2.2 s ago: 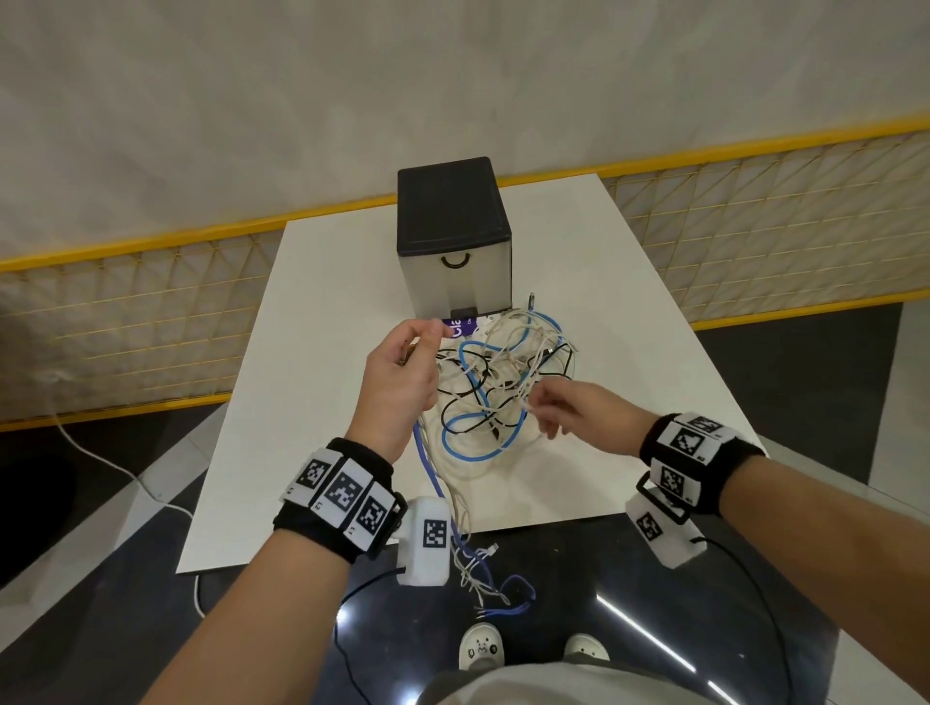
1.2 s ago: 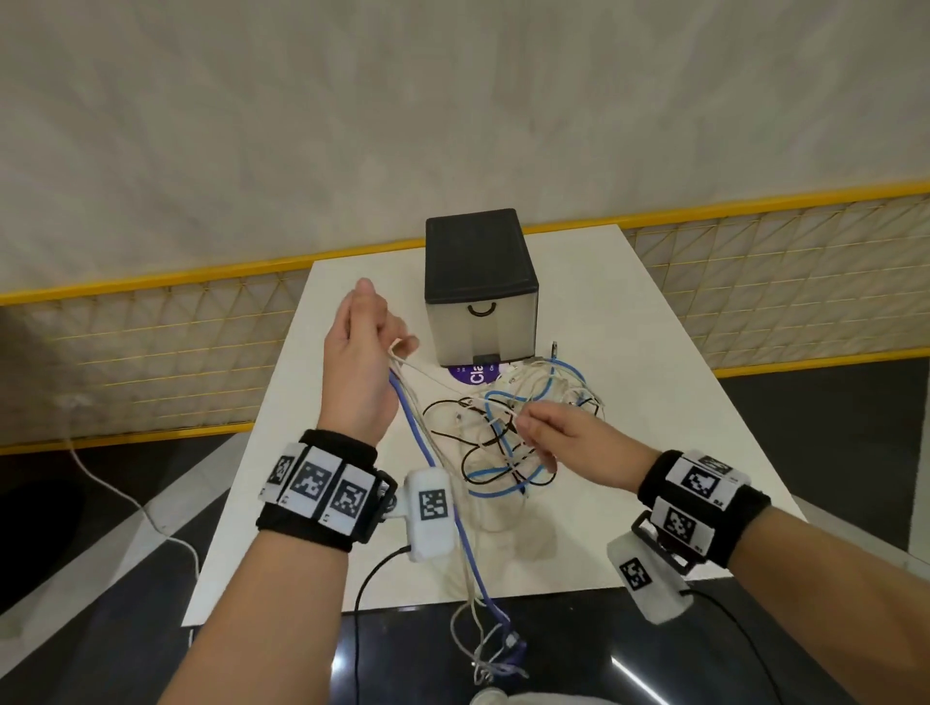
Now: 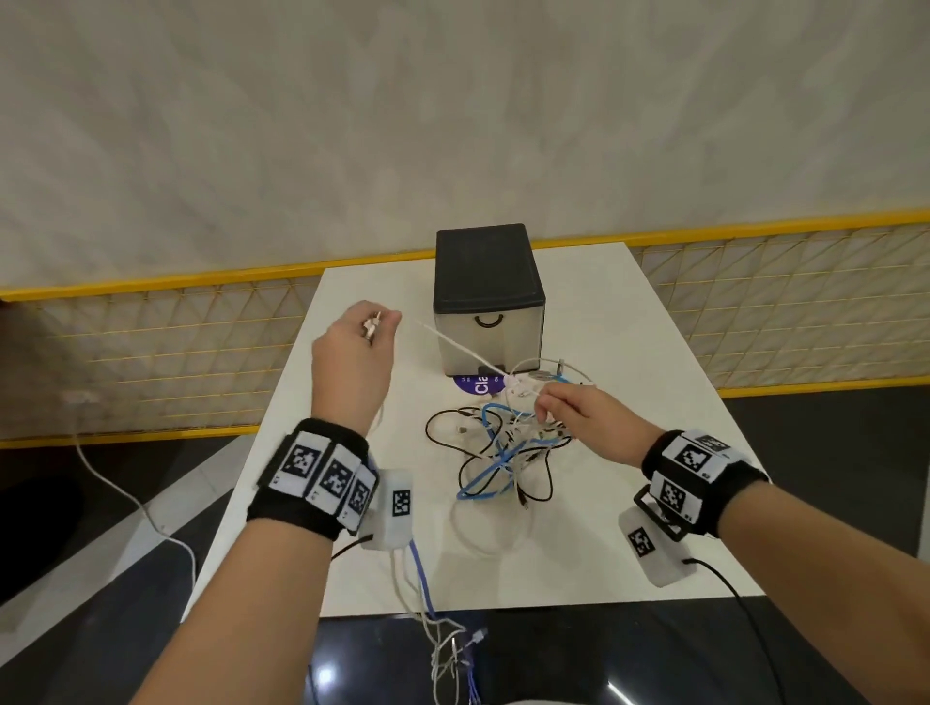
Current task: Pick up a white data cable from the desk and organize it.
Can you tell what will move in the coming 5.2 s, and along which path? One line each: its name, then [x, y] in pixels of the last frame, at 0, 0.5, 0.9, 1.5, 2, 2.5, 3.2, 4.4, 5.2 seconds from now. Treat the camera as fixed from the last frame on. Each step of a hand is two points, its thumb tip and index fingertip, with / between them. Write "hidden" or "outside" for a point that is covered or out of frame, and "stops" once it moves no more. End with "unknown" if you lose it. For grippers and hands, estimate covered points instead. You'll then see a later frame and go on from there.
bundle of white and dark blue cables: [416, 567] [433, 561] [433, 583] [435, 575] [434, 567] [437, 555] [432, 557] [461, 582] [387, 545]
white data cable: [472, 353] [494, 338] [499, 346] [486, 331] [485, 314] [478, 316] [480, 314] [447, 556] hidden
tangle of light blue, black and white cables: [506, 443] [512, 444] [510, 436] [502, 421] [510, 428] [502, 423] [522, 456] stops
left hand: [391, 306]/[390, 311] [417, 285]/[416, 313] [506, 345]/[508, 351] [493, 330]/[495, 314] [448, 306]/[438, 267] [431, 284]/[434, 310] [431, 315]/[425, 326] [414, 368]/[442, 364] [392, 393]/[397, 433]
right hand: [546, 396]/[543, 422] [543, 374]/[540, 399] [509, 343]/[507, 364] [499, 328]/[492, 345] [527, 332]/[526, 356] [519, 346]/[518, 362] [529, 344]/[514, 350] [476, 605]/[467, 601] [451, 522]/[436, 508]

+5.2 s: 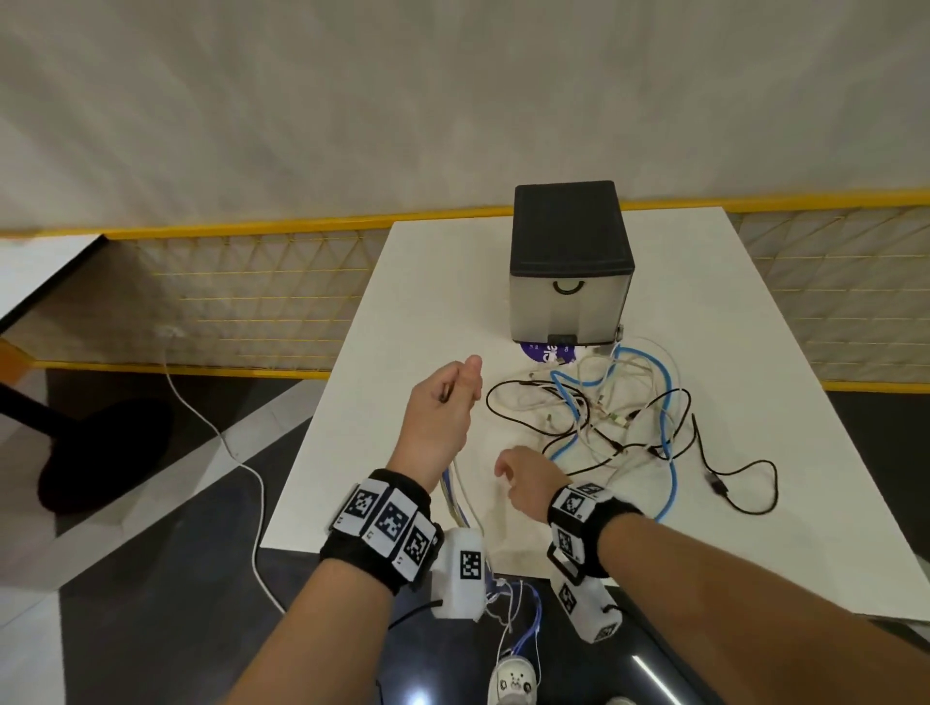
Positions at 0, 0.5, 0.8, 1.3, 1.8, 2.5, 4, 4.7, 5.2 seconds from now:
bundle of white and dark blue cables: [461, 509] [496, 582] [524, 553] [524, 560] [500, 551] [494, 552] [503, 615] [505, 592] [493, 584]
white data cable: hidden [530, 395] [535, 388] [554, 334] [566, 311] [534, 383] [575, 332] [583, 302] [596, 186]
tangle of light blue, black and white cables: [613, 422] [613, 422] [613, 422] [613, 422] [613, 422] [613, 422] [597, 434] [592, 427] [638, 405]
left hand: [473, 357]/[475, 399] [532, 388]/[547, 390] [508, 340]/[512, 316] [570, 347]/[575, 306] [532, 294]/[520, 277] [466, 248]/[467, 295] [512, 294]/[499, 323] [507, 262]/[498, 282] [482, 274]/[479, 298]
right hand: [513, 490]/[499, 474] [554, 444]/[522, 409] [585, 496]/[550, 471] [571, 296]/[532, 322] [546, 347]/[526, 352] [605, 421]/[606, 454] [651, 390]/[646, 415] [663, 369]/[658, 389] [704, 248]/[678, 272]

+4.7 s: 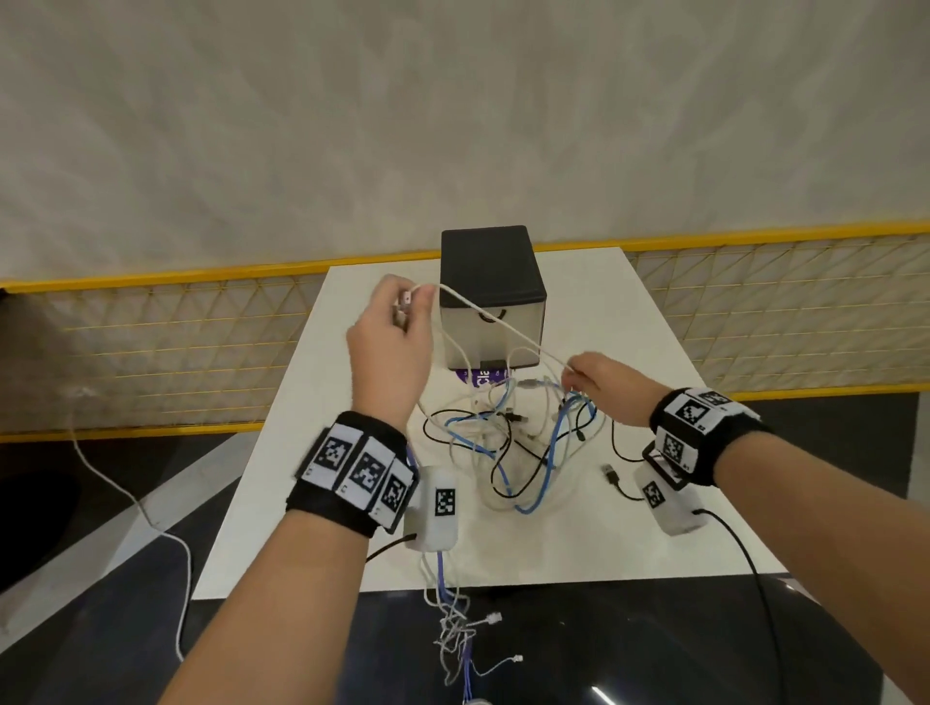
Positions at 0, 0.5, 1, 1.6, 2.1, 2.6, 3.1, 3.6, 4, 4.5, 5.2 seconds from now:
bundle of white and dark blue cables: [443, 579] [433, 577] [429, 600] [485, 588] [508, 562] [514, 559] [492, 541] [436, 517] [422, 497] [460, 459] [462, 507]
white data cable: [497, 320] [496, 224] [513, 528] [523, 597] hidden hidden hidden hidden hidden hidden hidden
white data cable: hidden hidden hidden hidden hidden hidden hidden hidden [469, 402] [481, 395] [482, 381]
tangle of light blue, black and white cables: [523, 439] [556, 412] stops
left hand: [427, 285]/[421, 303] [408, 298]/[406, 320] [467, 408]/[484, 372] [493, 350]/[498, 377] [468, 350]/[490, 413] [510, 389]/[510, 386] [444, 349]/[439, 401] [401, 356]/[386, 403] [425, 361]/[421, 382] [448, 310]/[458, 345] [389, 261]/[403, 300]
right hand: [572, 376]/[569, 393] [585, 271]/[569, 291] [564, 645]/[585, 646] [447, 522]/[435, 511] [445, 473]/[464, 501] [460, 465]/[490, 477] [517, 461]/[500, 456] [497, 471]/[490, 461] [488, 406]/[478, 412] [493, 424]/[489, 448] [533, 415]/[539, 436]

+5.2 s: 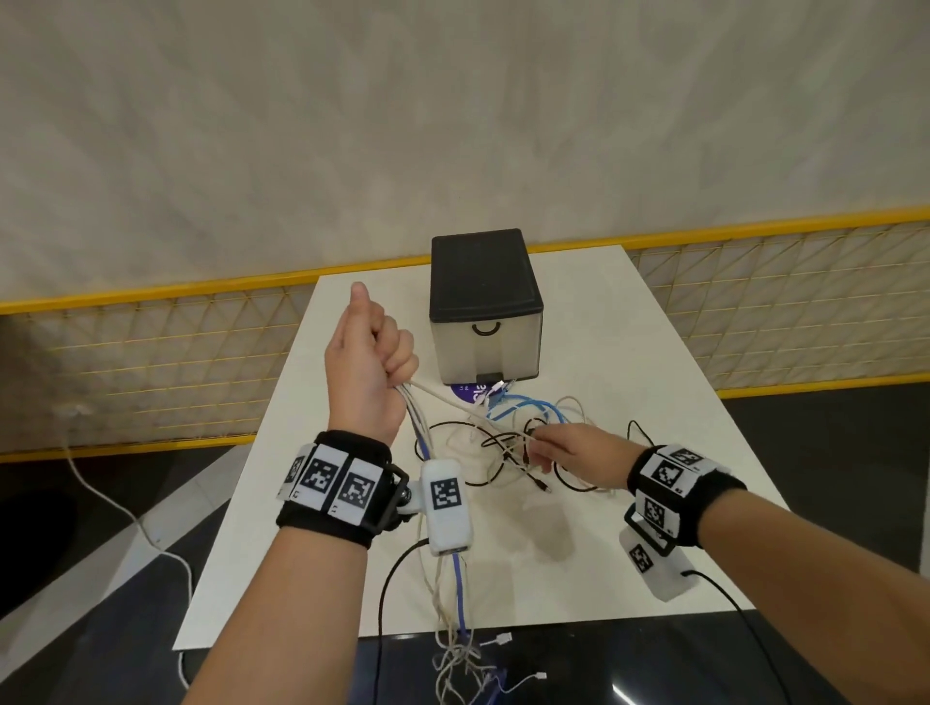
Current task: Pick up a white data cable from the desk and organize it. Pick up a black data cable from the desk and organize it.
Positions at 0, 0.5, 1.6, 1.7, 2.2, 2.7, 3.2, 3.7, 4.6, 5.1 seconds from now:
bundle of white and dark blue cables: [450, 567] [457, 601] [453, 602] [450, 599] [448, 587] [445, 585] [419, 585] [429, 650] [480, 617] [440, 606]
white data cable: [472, 413] [522, 371] [543, 335] [509, 351] [491, 340] [504, 342] [506, 270] [488, 583] hidden hidden
tangle of light blue, black and white cables: [530, 429] [549, 446] [558, 442] [568, 471] stops
left hand: [362, 288]/[378, 333] [509, 354]/[508, 390] [492, 325]/[511, 328] [471, 315]/[498, 350] [432, 313]/[450, 311] [511, 338]/[509, 341] [407, 319]/[413, 335] [435, 357]/[438, 358] [407, 393]/[438, 404] [405, 397]/[432, 405]
right hand: [532, 441]/[539, 465] [530, 378]/[539, 395] [516, 344]/[507, 340] [520, 343]/[513, 342] [542, 384]/[543, 400] [513, 339]/[502, 350] [574, 288]/[555, 304] [493, 590]/[496, 606] [474, 608]/[476, 613] [524, 530]/[502, 512]

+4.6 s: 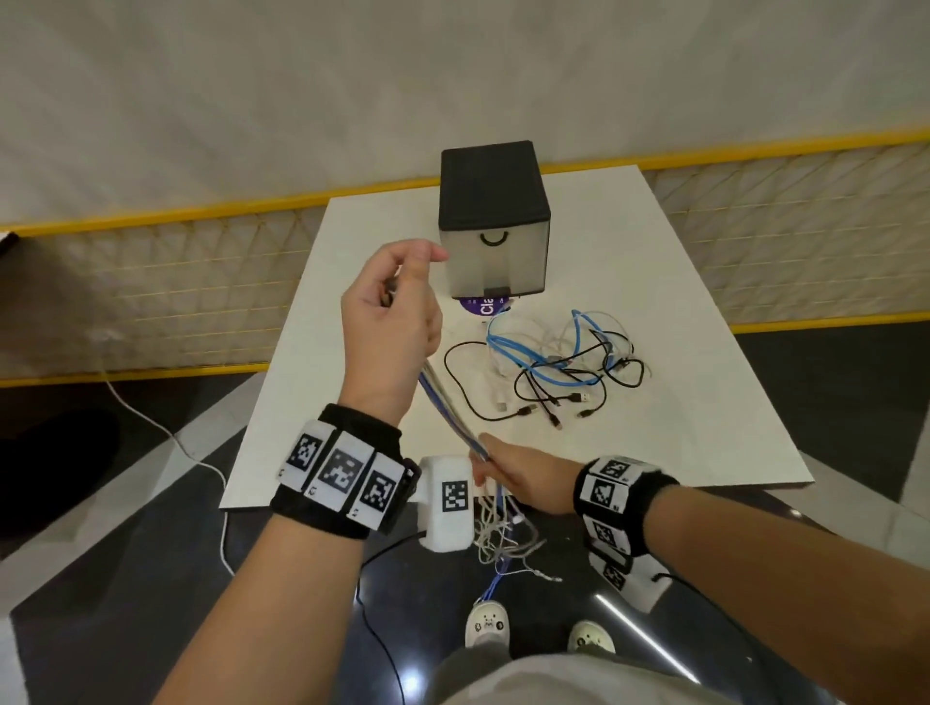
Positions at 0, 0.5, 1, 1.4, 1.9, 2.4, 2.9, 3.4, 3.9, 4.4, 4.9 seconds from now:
bundle of white and dark blue cables: [480, 458] [445, 442] [416, 429] [432, 410] [437, 364] [428, 461] [426, 452] [447, 429] [508, 451] [479, 461] [473, 440]
black data cable: [455, 381] [457, 380] [465, 358] [472, 323] [451, 313] [501, 248] [470, 318] [470, 433] [528, 451] [500, 463] [488, 449]
left hand: [416, 252]/[443, 260] [414, 268]/[438, 275] [404, 272]/[425, 279] [474, 269]/[468, 260] [400, 185]/[409, 211] [489, 254]/[482, 274] [410, 203]/[404, 209] [492, 271]/[491, 301] [472, 246]/[476, 309] [451, 266]/[448, 315] [481, 319]/[450, 321]
right hand: [476, 467]/[477, 473] [524, 419]/[504, 406] [507, 391]/[471, 398] [471, 310]/[468, 329] [467, 357]/[469, 378] [483, 248]/[476, 267] [496, 393]/[497, 405] [477, 416]/[502, 389] [437, 361]/[477, 380] [428, 380]/[434, 411] [429, 376]/[441, 376]

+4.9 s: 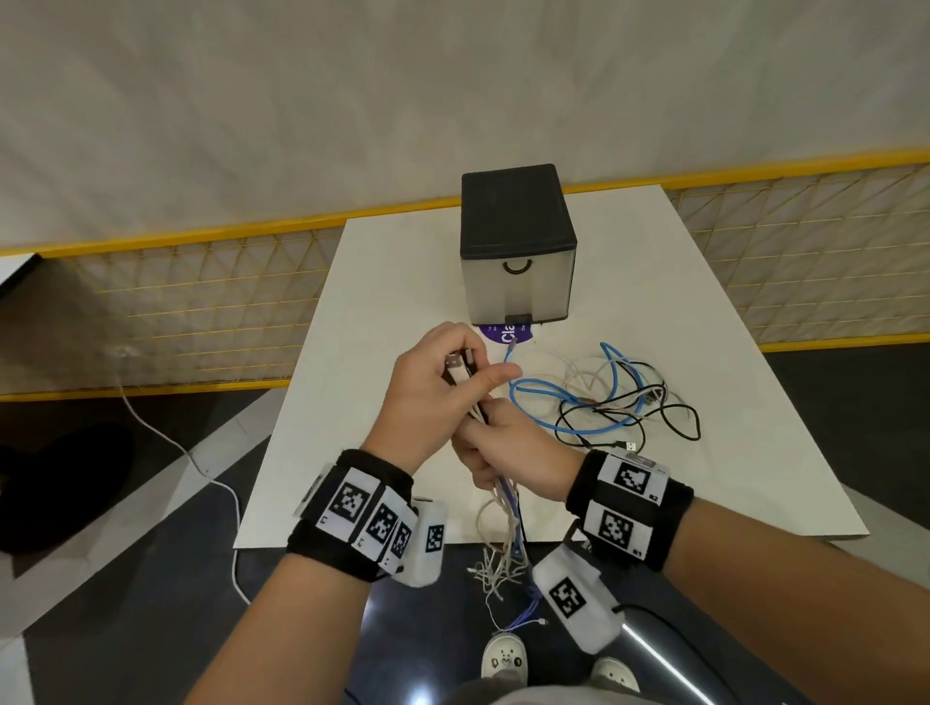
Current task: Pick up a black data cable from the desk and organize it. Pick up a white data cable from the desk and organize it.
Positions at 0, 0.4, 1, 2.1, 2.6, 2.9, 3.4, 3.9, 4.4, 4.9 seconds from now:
bundle of white and dark blue cables: [506, 501] [502, 474] [513, 455] [464, 464] [465, 446] [481, 488] [463, 493] [461, 502] [448, 503] [462, 510]
black data cable: [523, 513] [513, 500] hidden [481, 466] [466, 433] [495, 507] hidden hidden hidden hidden
white data cable: hidden hidden hidden [525, 410] [511, 350] [479, 331] [487, 285] [516, 285] [499, 250] [518, 255]
tangle of light blue, black and white cables: [599, 397] [599, 397] [599, 397] [599, 397] [559, 403] [568, 386] stops
left hand: [514, 370]/[481, 371] [466, 299]/[491, 327] [513, 305]/[508, 281] [456, 324]/[444, 330] [498, 302]/[495, 309] [424, 223]/[434, 266] [511, 262]/[500, 292] [524, 258]/[506, 213] [417, 254]/[415, 255] [469, 239]/[465, 258]
right hand: [456, 426]/[470, 429] [451, 429]/[453, 403] [462, 390]/[461, 359] [535, 421]/[522, 425] [496, 324]/[495, 291] [511, 356]/[511, 373] [509, 270]/[513, 289] [541, 277]/[535, 294] [582, 294]/[584, 318] [560, 270]/[560, 287]

